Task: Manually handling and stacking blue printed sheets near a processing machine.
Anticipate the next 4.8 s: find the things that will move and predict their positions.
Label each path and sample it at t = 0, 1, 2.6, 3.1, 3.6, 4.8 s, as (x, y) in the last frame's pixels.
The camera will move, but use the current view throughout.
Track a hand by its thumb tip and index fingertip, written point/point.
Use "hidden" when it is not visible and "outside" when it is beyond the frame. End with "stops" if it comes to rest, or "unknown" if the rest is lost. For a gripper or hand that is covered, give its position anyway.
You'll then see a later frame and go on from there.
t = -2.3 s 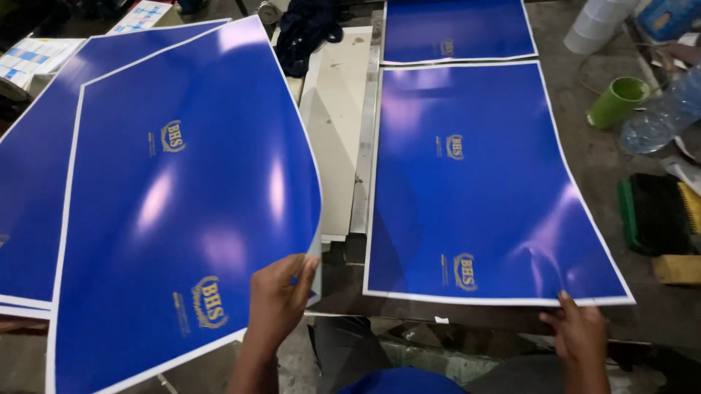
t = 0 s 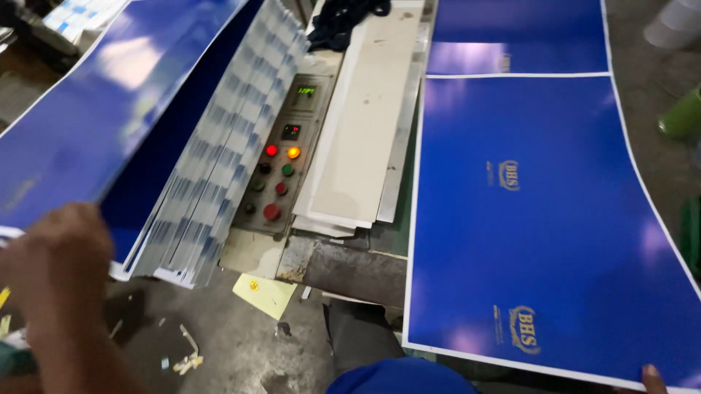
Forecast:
blue printed sheet: (537, 219) (525, 28) (525, 28) (525, 28) (525, 28) hidden
blue printed sheet: (104, 109) (373, 197) hidden (532, 213) (535, 168) (512, 47)
blue printed sheet: (159, 164) (159, 164) (71, 120) hidden hidden (458, 206)
left hand: (148, 226)/(141, 230) (464, 283)/(460, 271) (32, 210)/(20, 235) unknown
right hand: (690, 359)/(696, 344) (531, 311)/(534, 298) unknown

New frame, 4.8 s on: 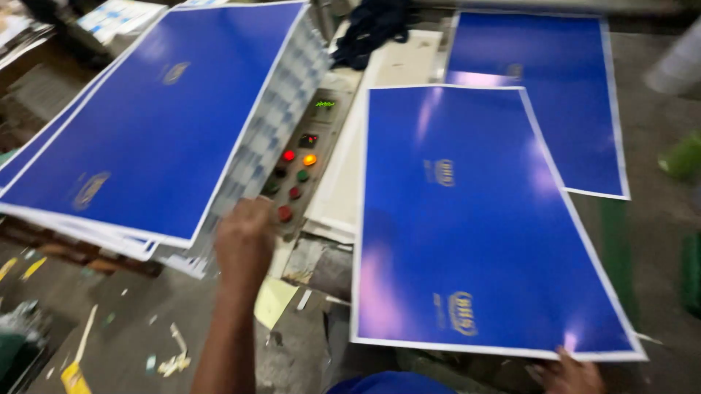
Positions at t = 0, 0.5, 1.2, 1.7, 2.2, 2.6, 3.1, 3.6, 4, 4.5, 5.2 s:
blue printed sheet: (471, 219) (498, 225) (542, 235) (554, 183) (565, 47) stops
blue printed sheet: (164, 120) (155, 111) (193, 122) (190, 102) (261, 175) (367, 195) (480, 221) (548, 254) (556, 260) (542, 198) (567, 28)
blue printed sheet: hidden hidden hidden (235, 164) (235, 164) (235, 164) (202, 143) (215, 131) (225, 138) (212, 154) (324, 194)
left hand: (264, 214)/(267, 211) (183, 220)/(173, 240) (243, 205)/(230, 222) (154, 199)/(152, 206) (401, 259)/(403, 252) (504, 308)/(498, 296) (317, 259)/(301, 206) (261, 210)/(259, 198) (292, 220)/(290, 216) (288, 224)/(290, 230) (429, 310)/(429, 291)

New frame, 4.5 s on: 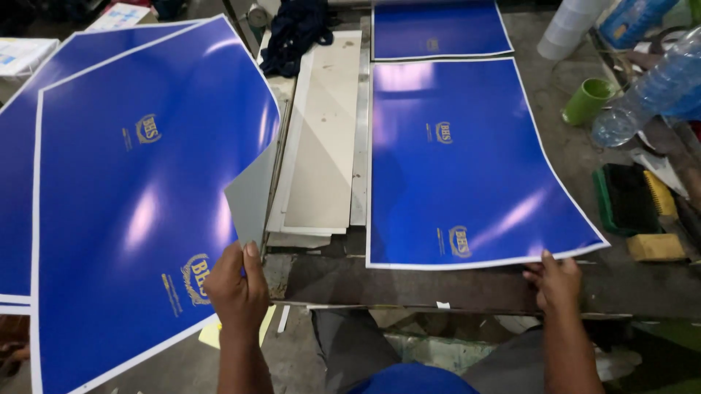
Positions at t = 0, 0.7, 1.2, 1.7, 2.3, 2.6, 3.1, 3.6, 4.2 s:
blue printed sheet: (466, 164) (447, 18) (447, 18) (447, 18) (447, 18) (447, 18) (447, 18) (447, 18) hidden
blue printed sheet: (148, 192) (281, 201) (381, 215) (489, 172) (490, 178) (509, 160) (457, 118) (391, 4) (391, 4)
blue printed sheet: (16, 175) (16, 175) (16, 175) (16, 175) (136, 92) (182, 81) (223, 58) (12, 16) (129, 117)
left hand: (249, 244)/(252, 250) (403, 286)/(398, 268) (312, 247)/(311, 235) (123, 259)/(74, 265) (72, 266)/(60, 269) (140, 256)/(133, 264) (215, 229)/(209, 222) (286, 214)/(283, 206) (344, 232)/(335, 211)
right hand: (545, 251)/(545, 248) (411, 288)/(402, 269) (487, 272)/(486, 268) (571, 275)/(586, 263) (566, 289)/(577, 277) (557, 288)/(570, 281) (516, 209)/(521, 204) (459, 211)/(461, 204) (375, 237)/(369, 243)

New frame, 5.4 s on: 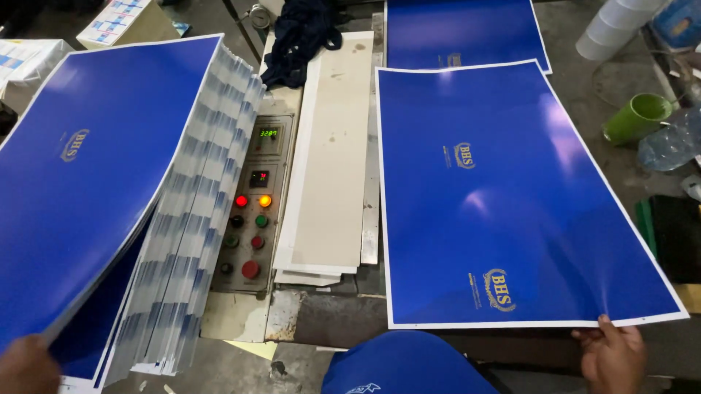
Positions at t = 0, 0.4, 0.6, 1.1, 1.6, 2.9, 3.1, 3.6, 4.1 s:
blue printed sheet: (498, 192) (506, 204) (495, 180) (456, 38) stops
blue printed sheet: (88, 181) (103, 192) (117, 202) (208, 223) (368, 183) (497, 196) (494, 198) (474, 145) (470, 99)
blue printed sheet: (99, 312) (99, 312) (99, 312) (99, 312) (99, 312) (99, 312) (81, 184) (80, 178) (41, 178)
right hand: (602, 315)/(598, 309) (604, 334)/(606, 325) (573, 300)/(577, 291) (517, 259)/(519, 249) (466, 294)/(455, 290) (602, 325)/(598, 321) (590, 320)/(588, 315) (543, 239)/(540, 238) (504, 259)/(504, 248)

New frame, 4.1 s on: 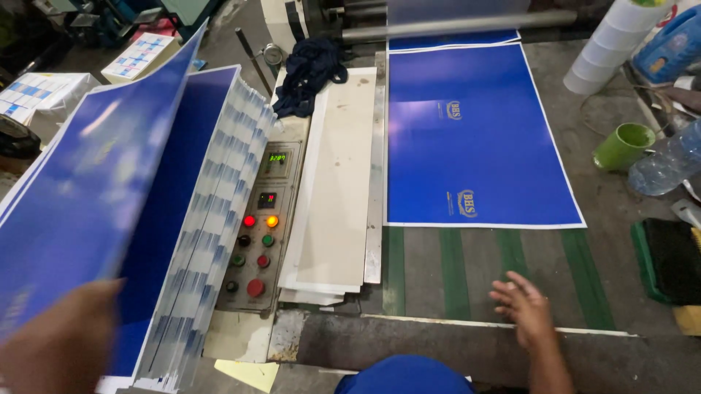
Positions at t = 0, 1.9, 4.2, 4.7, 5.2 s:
blue printed sheet: (82, 192) (489, 230) (447, 85) stops
blue printed sheet: (164, 208) (60, 213) hidden (493, 222) (478, 174)
blue printed sheet: hidden (119, 302) (66, 222) (111, 205) (219, 225)
left hand: (154, 290)/(157, 291) (99, 344)/(83, 370) (130, 312)/(119, 323) (173, 272)/(154, 287) (338, 258)/(332, 253)
right hand: (509, 285)/(509, 274) (632, 336)/(629, 329) unknown

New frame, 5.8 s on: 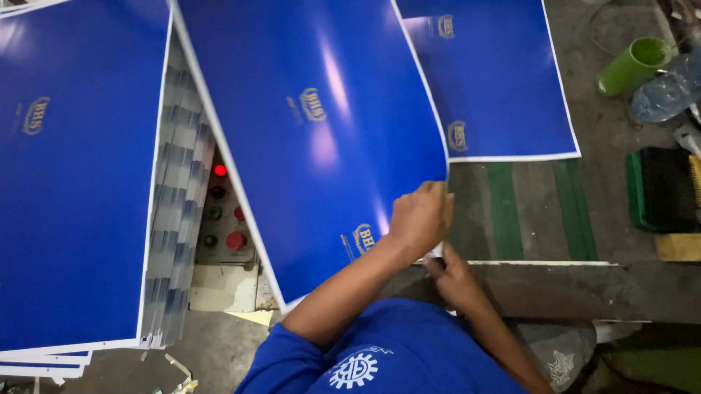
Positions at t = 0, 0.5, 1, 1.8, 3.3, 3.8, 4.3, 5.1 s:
blue printed sheet: (323, 137) (407, 152) (463, 158) (489, 160) outside outside hidden hidden
blue printed sheet: (71, 175) (71, 175) outside hidden (445, 139) (484, 159) (497, 168) (484, 121)
blue printed sheet: hidden hidden hidden (37, 152) (37, 152) (39, 187) (42, 226) (261, 175)
left hand: (450, 197)/(441, 192) (241, 202)/(236, 178) (119, 277)/(85, 287) unknown
right hand: (426, 263)/(429, 236) (506, 265)/(506, 257) (563, 284)/(564, 275) (561, 289)/(563, 286) (521, 261)/(522, 255) (557, 284)/(558, 280) (571, 300)/(574, 296) (530, 224)/(520, 234)

